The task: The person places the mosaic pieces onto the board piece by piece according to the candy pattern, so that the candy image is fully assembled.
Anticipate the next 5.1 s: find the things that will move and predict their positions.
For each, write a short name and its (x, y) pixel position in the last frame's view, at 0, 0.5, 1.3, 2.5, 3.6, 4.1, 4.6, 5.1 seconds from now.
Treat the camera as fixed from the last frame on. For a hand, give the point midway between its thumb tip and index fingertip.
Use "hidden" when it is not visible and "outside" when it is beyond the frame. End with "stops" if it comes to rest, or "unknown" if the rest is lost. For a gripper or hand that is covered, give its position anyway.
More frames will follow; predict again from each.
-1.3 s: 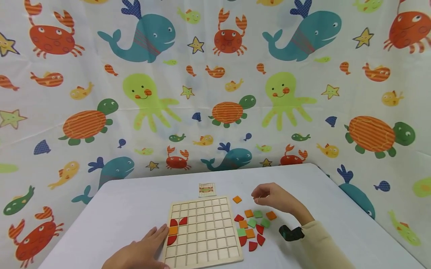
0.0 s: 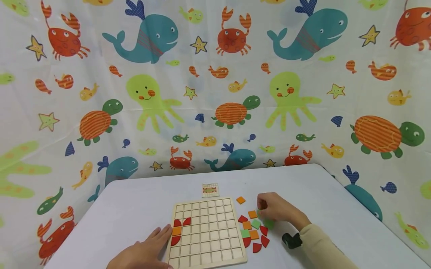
light green square tile: (260, 214) (238, 213) (207, 221) (186, 228) stops
right hand: (254, 213) (234, 212) (203, 220) (181, 227) (180, 227) (182, 225) (195, 222) (212, 220)

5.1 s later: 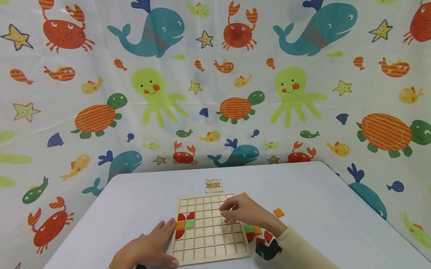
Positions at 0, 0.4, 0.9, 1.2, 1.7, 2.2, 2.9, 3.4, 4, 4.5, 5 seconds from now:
red quarter-circle tile: (260, 241) (260, 241) (260, 241) (260, 241) (259, 243) (254, 241) (222, 234) (204, 228) (194, 222) (191, 221) (190, 226)
right hand: (217, 214) (241, 218) (258, 238) (256, 246) (254, 247) (251, 248) (217, 237) (197, 229) (187, 222) (185, 220) (187, 227)

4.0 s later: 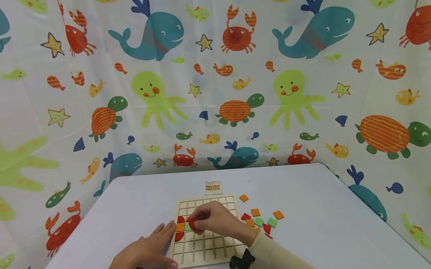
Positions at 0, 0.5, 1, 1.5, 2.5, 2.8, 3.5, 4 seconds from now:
red quarter-circle tile: (193, 224) (190, 223) (189, 228) (189, 234) stops
right hand: (186, 224) (184, 222) (186, 229) (187, 234) (186, 233) (187, 233) (185, 235) (185, 236)

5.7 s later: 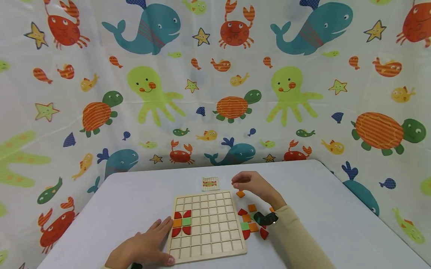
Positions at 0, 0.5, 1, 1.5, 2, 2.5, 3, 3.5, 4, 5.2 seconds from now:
orange square tile: (240, 194) (240, 194) (240, 194) (242, 194) (240, 194) (235, 188) (224, 190) (215, 193) (206, 200) (193, 211)
right hand: (229, 184) (235, 189) (236, 195) (238, 196) (235, 192) (231, 188) (221, 189) (211, 192) (202, 199) (189, 210)

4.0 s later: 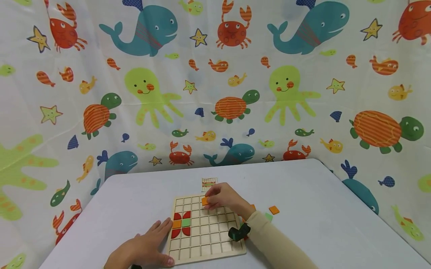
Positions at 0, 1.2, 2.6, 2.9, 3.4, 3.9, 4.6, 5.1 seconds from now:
orange square tile: (205, 201) (192, 212) (196, 210) stops
right hand: (201, 200) (188, 211) (193, 209) (193, 211) (192, 212) (199, 202) (230, 202) (255, 205)

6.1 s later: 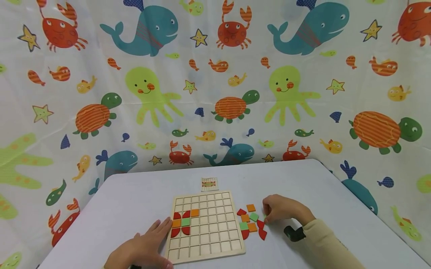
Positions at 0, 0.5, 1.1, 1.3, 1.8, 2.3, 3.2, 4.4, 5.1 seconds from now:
light green square tile: (266, 218) (265, 218) (254, 212) (249, 212) (234, 215) (219, 218) (188, 206) (194, 217) (193, 220)
right hand: (262, 220) (259, 217) (249, 212) (245, 212) (229, 215) (213, 218) (185, 205) (190, 216) (190, 219)

